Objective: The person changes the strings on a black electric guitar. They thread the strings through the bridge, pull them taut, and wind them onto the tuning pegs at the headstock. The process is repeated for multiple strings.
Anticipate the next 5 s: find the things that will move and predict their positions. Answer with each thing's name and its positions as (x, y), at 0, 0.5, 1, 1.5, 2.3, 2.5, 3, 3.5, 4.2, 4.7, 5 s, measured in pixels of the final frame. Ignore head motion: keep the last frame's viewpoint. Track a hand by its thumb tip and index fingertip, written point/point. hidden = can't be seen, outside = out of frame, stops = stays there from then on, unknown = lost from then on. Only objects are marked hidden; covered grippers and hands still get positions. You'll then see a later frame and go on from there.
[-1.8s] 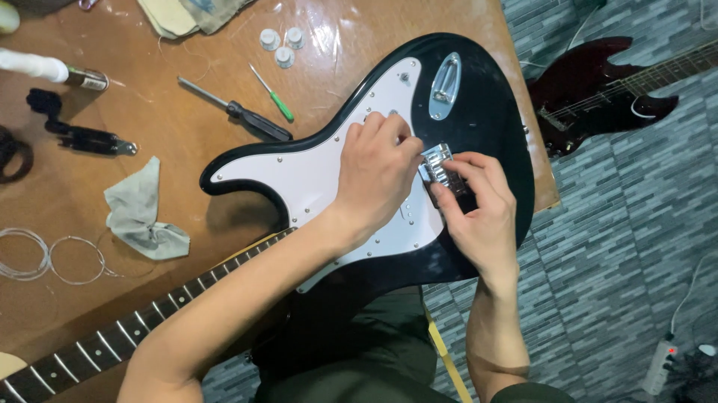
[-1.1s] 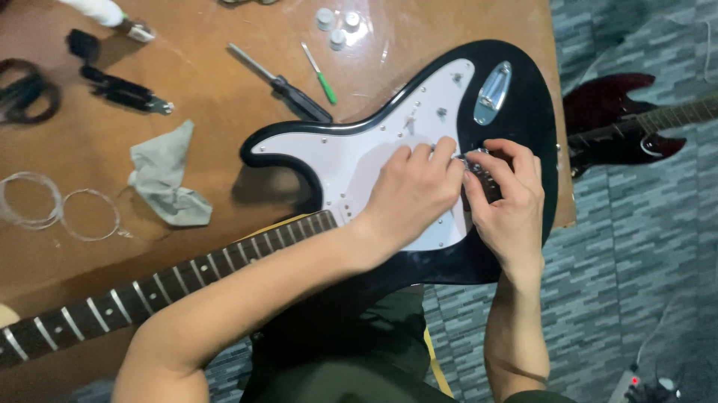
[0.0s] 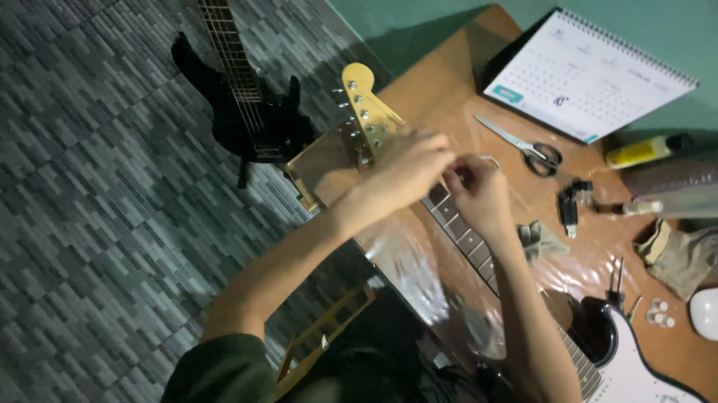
thin steel guitar string: (494, 237) (514, 273) (511, 268) (521, 276) stops
left hand: (439, 164)/(446, 164) (350, 93)/(347, 82) (351, 86)/(348, 82) (347, 86)/(347, 83) (334, 93)/(336, 86) (330, 87)/(335, 85) (339, 97)/(337, 85) (336, 91)/(333, 86) (335, 90)/(333, 96) (340, 96)/(334, 93) (340, 96)/(333, 96)
right hand: (446, 175)/(450, 171) (372, 104)/(370, 97) (363, 96)/(361, 93) (361, 87)/(360, 90) (360, 90)/(358, 95) stops

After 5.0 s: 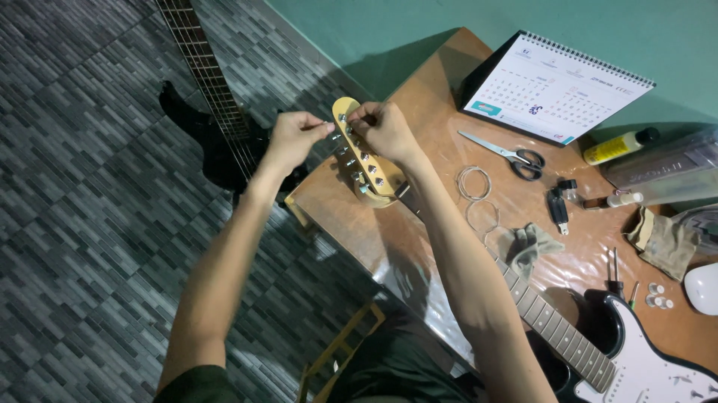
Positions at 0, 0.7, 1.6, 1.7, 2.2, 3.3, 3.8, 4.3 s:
thin steel guitar string: (527, 282) (528, 283) (527, 282) (528, 282) (528, 283) (572, 311) stops
left hand: (333, 129)/(327, 130) (323, 117)/(329, 135) (330, 114)/(330, 134) (331, 123)/(330, 132) (339, 118)/(338, 109) unknown
right hand: (352, 123)/(346, 124) (352, 120)/(348, 123) (351, 120)/(349, 121) (352, 121)/(348, 122) (352, 120)/(349, 122) (468, 159)/(465, 133) (677, 400)/(674, 400) outside

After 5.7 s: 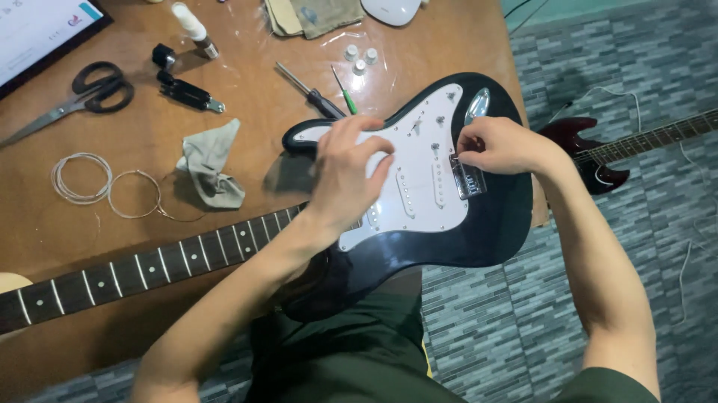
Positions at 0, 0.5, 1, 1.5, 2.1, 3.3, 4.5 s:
thin steel guitar string: (264, 203) (256, 207) (284, 197) (283, 194) (284, 199) (291, 197) (272, 201)
left hand: (388, 160)/(388, 156) (362, 170)/(362, 167) (445, 156)/(454, 152) (450, 162)/(457, 155) (451, 155)/(456, 153) stops
right hand: (461, 158)/(463, 159) (461, 153)/(455, 158) (486, 147)/(477, 132) (479, 156)/(471, 147) (484, 161)/(478, 151) (467, 161)/(466, 153) (471, 158)/(469, 157)

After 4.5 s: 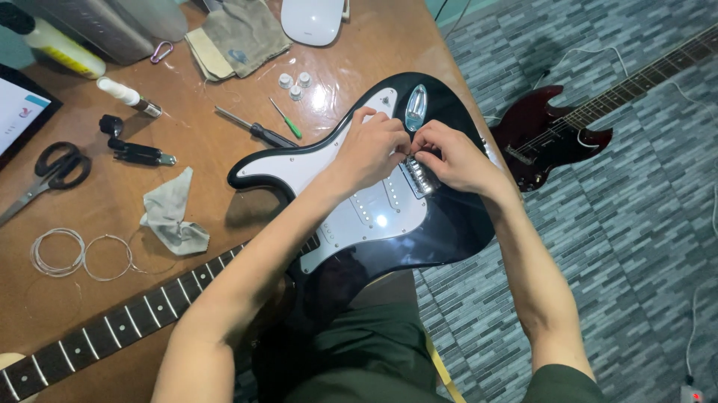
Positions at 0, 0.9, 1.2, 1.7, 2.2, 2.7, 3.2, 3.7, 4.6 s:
thin steel guitar string: (236, 236) (235, 231) (235, 231) (236, 231) (236, 231) (236, 231) (235, 231) (235, 231) (249, 226)

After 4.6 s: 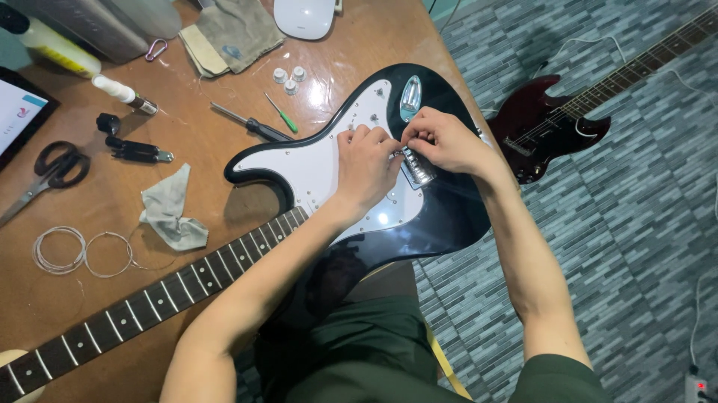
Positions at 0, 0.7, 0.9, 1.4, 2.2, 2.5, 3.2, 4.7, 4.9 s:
left hand: (397, 158)/(398, 150) (392, 153)/(396, 146) (390, 154)/(395, 153) (384, 152)/(388, 153) (349, 180)/(359, 185) (343, 183)/(352, 191) (336, 184)/(343, 191) (394, 151)/(400, 150) (393, 148)/(398, 149)
right hand: (410, 145)/(407, 145) (413, 149)/(409, 139) (411, 167)/(405, 162) (416, 160)/(401, 147) (422, 155)/(401, 147) (418, 149)/(399, 142) (402, 155)/(397, 149) (410, 145)/(410, 145) (409, 146)/(411, 146)

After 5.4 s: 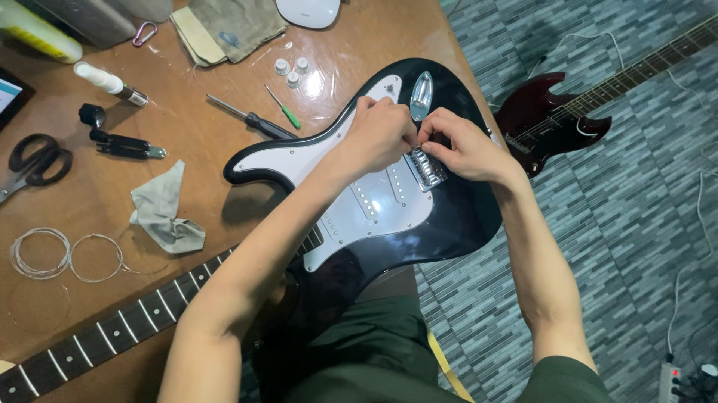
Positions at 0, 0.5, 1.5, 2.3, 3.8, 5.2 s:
left hand: (402, 146)/(408, 148) (403, 147)/(408, 148) (403, 149)/(408, 149) (408, 156)/(417, 158) (322, 206)/(322, 211) (113, 285)/(111, 294)
right hand: (422, 146)/(425, 147) (422, 147)/(425, 147) (420, 144)/(422, 145) (428, 140)/(422, 137) (421, 156)/(417, 142) (416, 222)/(434, 171)

